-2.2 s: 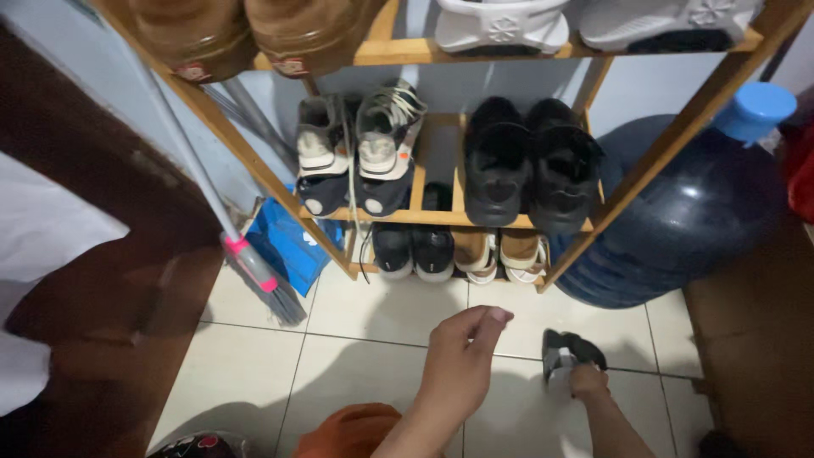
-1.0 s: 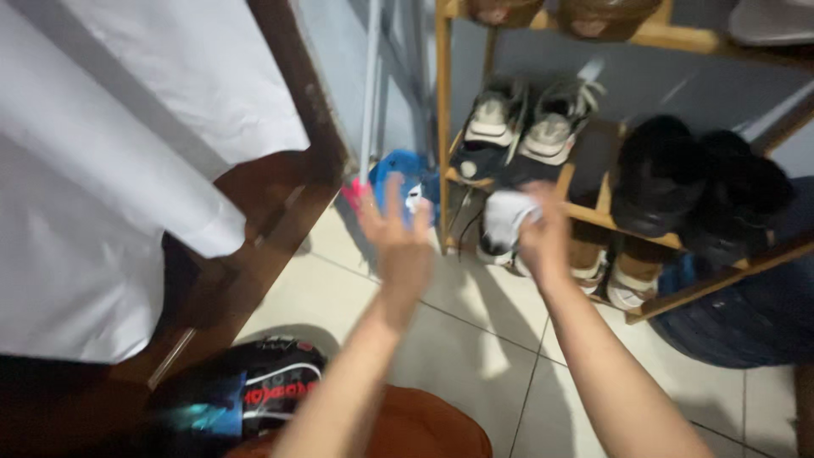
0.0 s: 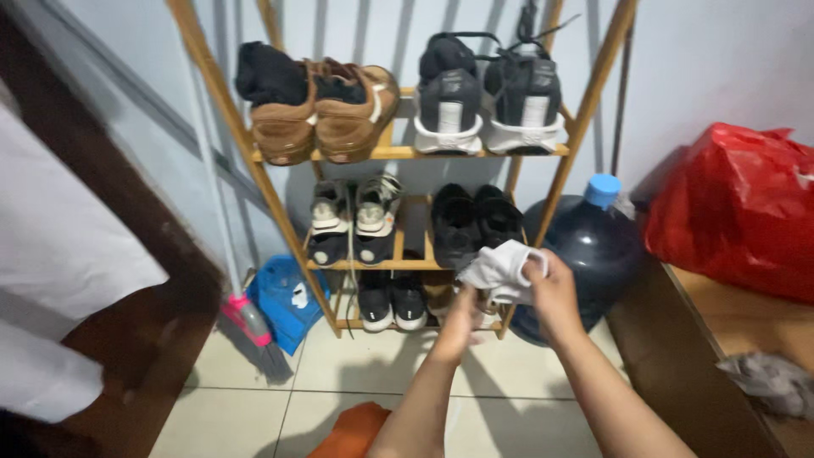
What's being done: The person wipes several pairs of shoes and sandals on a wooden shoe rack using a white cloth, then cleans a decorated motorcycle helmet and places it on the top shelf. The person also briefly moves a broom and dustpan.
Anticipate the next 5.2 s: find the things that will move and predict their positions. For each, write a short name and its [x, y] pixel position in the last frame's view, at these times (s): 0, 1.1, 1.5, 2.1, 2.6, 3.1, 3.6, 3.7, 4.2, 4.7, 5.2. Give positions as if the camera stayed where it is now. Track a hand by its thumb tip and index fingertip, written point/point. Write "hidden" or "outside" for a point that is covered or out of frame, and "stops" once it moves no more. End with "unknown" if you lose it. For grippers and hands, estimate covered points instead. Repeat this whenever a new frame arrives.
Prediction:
white and dark gray socks: [501, 272] [771, 320] outside stops
black decorated motorcycle helmet with iridescent visor: outside outside outside outside outside outside outside outside outside outside [211, 431]
left hand: [478, 289]/[479, 279] [494, 291]/[498, 298] [493, 289]/[480, 271] [404, 277]/[426, 277] [366, 276]/[349, 258] [278, 308]/[258, 299] [226, 337]/[209, 312] [217, 346]/[189, 321] [151, 372]/[114, 357] outside [154, 454]/[156, 446]
right hand: [522, 270]/[518, 257] [722, 378]/[749, 364] [658, 286]/[692, 265] [435, 277]/[422, 245] [368, 250]/[345, 267] [238, 326]/[246, 321] [190, 335]/[209, 328] [168, 341]/[194, 338] [109, 373]/[131, 366] [168, 444]/[202, 429] [277, 344]/[266, 387]

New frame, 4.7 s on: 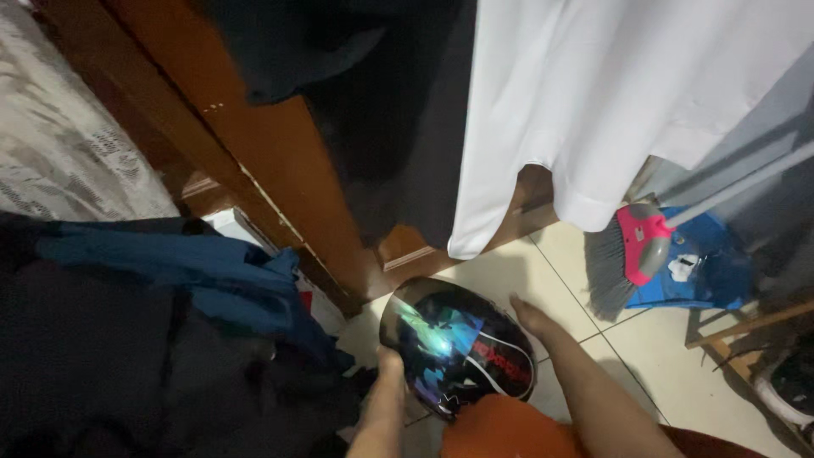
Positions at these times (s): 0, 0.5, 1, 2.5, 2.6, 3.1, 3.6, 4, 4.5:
black decorated motorcycle helmet with iridescent visor: [455, 346] [561, 331] outside hidden hidden hidden hidden hidden hidden
left hand: [394, 332]/[398, 345] [521, 302]/[513, 291] [704, 266]/[719, 280] outside outside outside outside outside outside
right hand: [499, 288]/[509, 298] [639, 319]/[584, 332] outside outside outside unknown

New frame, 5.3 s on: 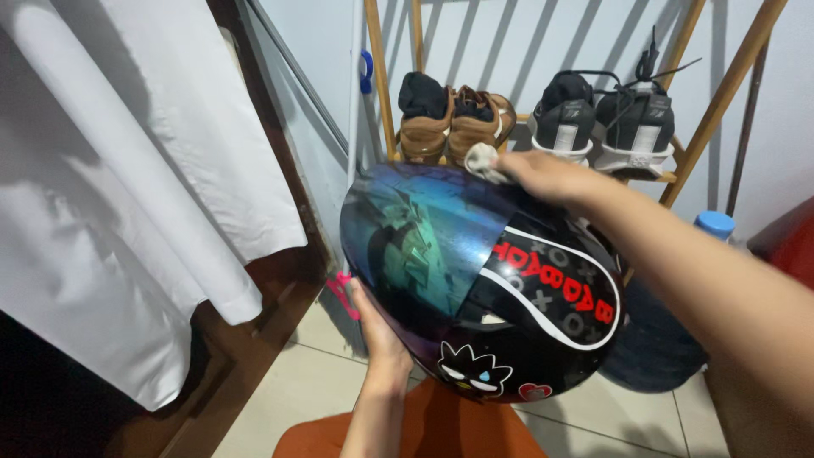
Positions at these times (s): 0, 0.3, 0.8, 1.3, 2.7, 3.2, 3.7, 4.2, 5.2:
black decorated motorcycle helmet with iridescent visor: [481, 280] [463, 273] [470, 287] [454, 285] [422, 349] [481, 341] [537, 330] [473, 308] [448, 318]
off-white wiping cloth: [486, 163] [507, 268] [531, 208] [539, 218] [608, 413] [544, 248] [474, 166] [484, 317] [480, 350]
left hand: [352, 279]/[385, 250] [347, 275]/[380, 253] [348, 274]/[391, 257] [354, 267]/[385, 254] [272, 347]/[321, 310] [319, 340]/[370, 297] [403, 310]/[439, 291] [354, 290]/[412, 267] [386, 293]/[412, 289]
right hand: [493, 156]/[486, 169] [462, 327]/[456, 272] [535, 197]/[519, 211] [553, 220]/[536, 222] outside/[496, 399] [548, 240]/[529, 269] [489, 162]/[480, 179] [455, 399]/[418, 367] [471, 428]/[439, 396]

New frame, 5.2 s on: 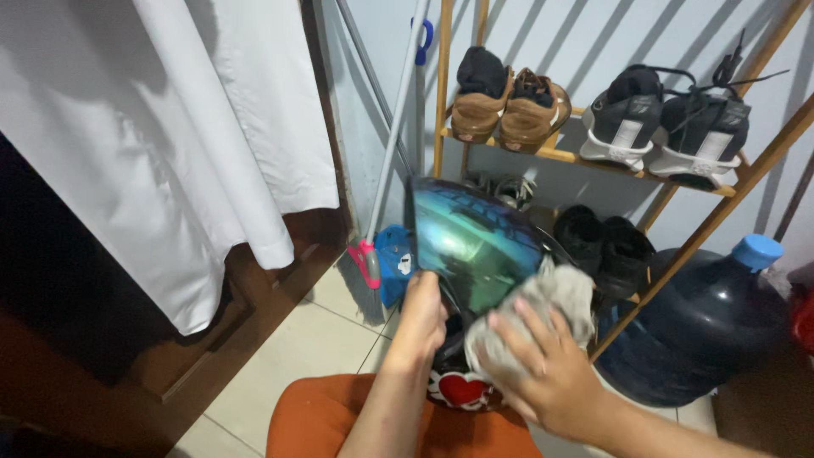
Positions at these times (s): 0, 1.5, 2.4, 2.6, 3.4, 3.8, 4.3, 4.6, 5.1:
black decorated motorcycle helmet with iridescent visor: [490, 286] [445, 280] [399, 293] [397, 293] [415, 321] [400, 316] [407, 319] [390, 313] [404, 311]
off-white wiping cloth: [534, 318] hidden [520, 141] [400, 221] [452, 256] [375, 244] [325, 270] [367, 242] [442, 217]
left hand: [431, 252]/[457, 253] [538, 311]/[507, 279] [301, 330]/[285, 281] [304, 324]/[290, 277] [319, 364]/[290, 320] [299, 314]/[284, 226] [296, 325]/[262, 243] [287, 321]/[243, 252] [346, 320]/[265, 228]
right hand: [507, 393]/[481, 357] [583, 216]/[536, 195] [474, 176]/[509, 122] [398, 248]/[410, 196] [344, 288]/[372, 276] [374, 287]/[350, 240] [304, 310]/[329, 304] [361, 257]/[372, 253] [438, 229]/[439, 206]

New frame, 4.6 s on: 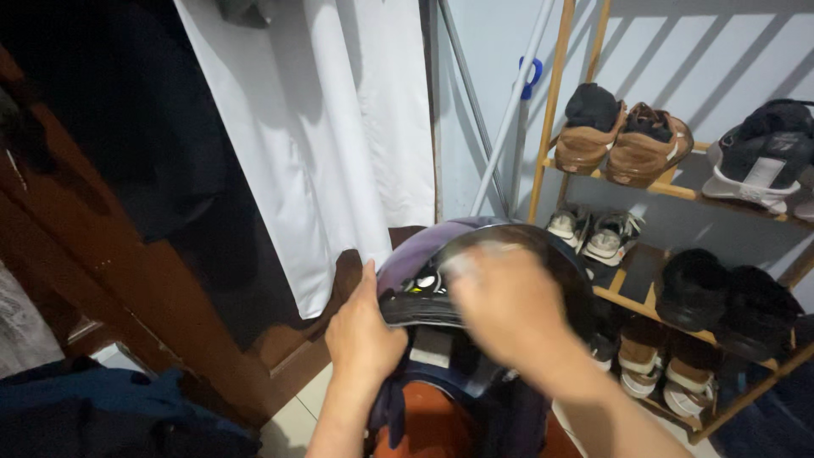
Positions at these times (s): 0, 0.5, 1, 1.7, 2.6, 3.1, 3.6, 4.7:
black decorated motorcycle helmet with iridescent visor: [481, 331] [497, 329] [483, 299] [488, 340] [483, 407] [477, 413] [451, 404] [477, 347]
off-white wiping cloth: [471, 263] [538, 250] [538, 206] [620, 388] [413, 330] [447, 329] [403, 303] [538, 239]
left hand: [393, 323]/[366, 261] [445, 328]/[389, 244] [415, 311]/[390, 247] [420, 378]/[365, 259] [385, 416]/[371, 340] [386, 406]/[377, 333] [366, 387]/[357, 331] [380, 331]/[380, 296]
right hand: [465, 275]/[473, 274] [533, 259]/[536, 240] [533, 214]/[546, 177] [592, 403]/[603, 353] [414, 328]/[379, 341] [481, 354]/[443, 343] [422, 309]/[398, 313] [545, 243]/[527, 234]

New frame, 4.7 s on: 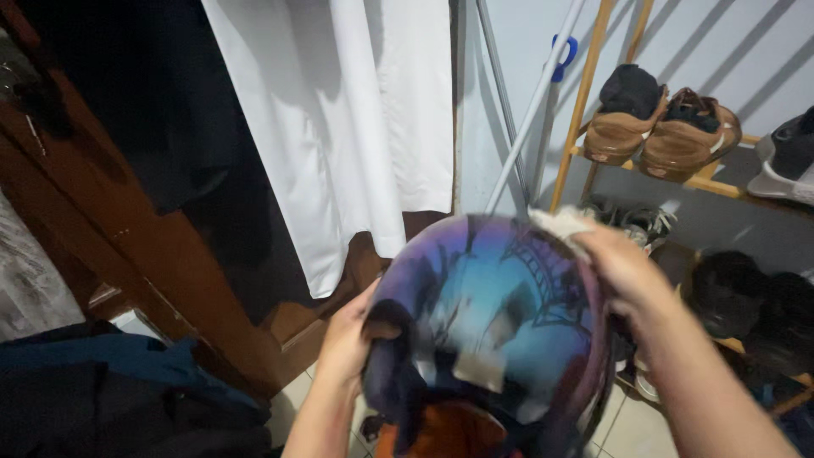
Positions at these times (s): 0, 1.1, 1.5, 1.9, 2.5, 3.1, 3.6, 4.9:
black decorated motorcycle helmet with iridescent visor: [490, 333] [556, 307] [523, 298] [597, 315] [548, 294] [563, 303] [582, 309] [669, 301]
off-white wiping cloth: [563, 225] [545, 241] [607, 222] [645, 300] [706, 224] [507, 259] [636, 176] hidden
left hand: [391, 311]/[393, 275] [465, 330]/[437, 247] [487, 335]/[450, 251] [557, 356]/[503, 267] [613, 370]/[564, 364] [663, 382]/[616, 386] [671, 417]/[630, 425] [746, 373]/[699, 376]
right hand: [570, 231]/[552, 220] [537, 221]/[532, 224] [651, 190]/[633, 180] [581, 280]/[613, 264] [670, 227]/[679, 196] [520, 290]/[499, 248] [654, 193]/[636, 208] outside

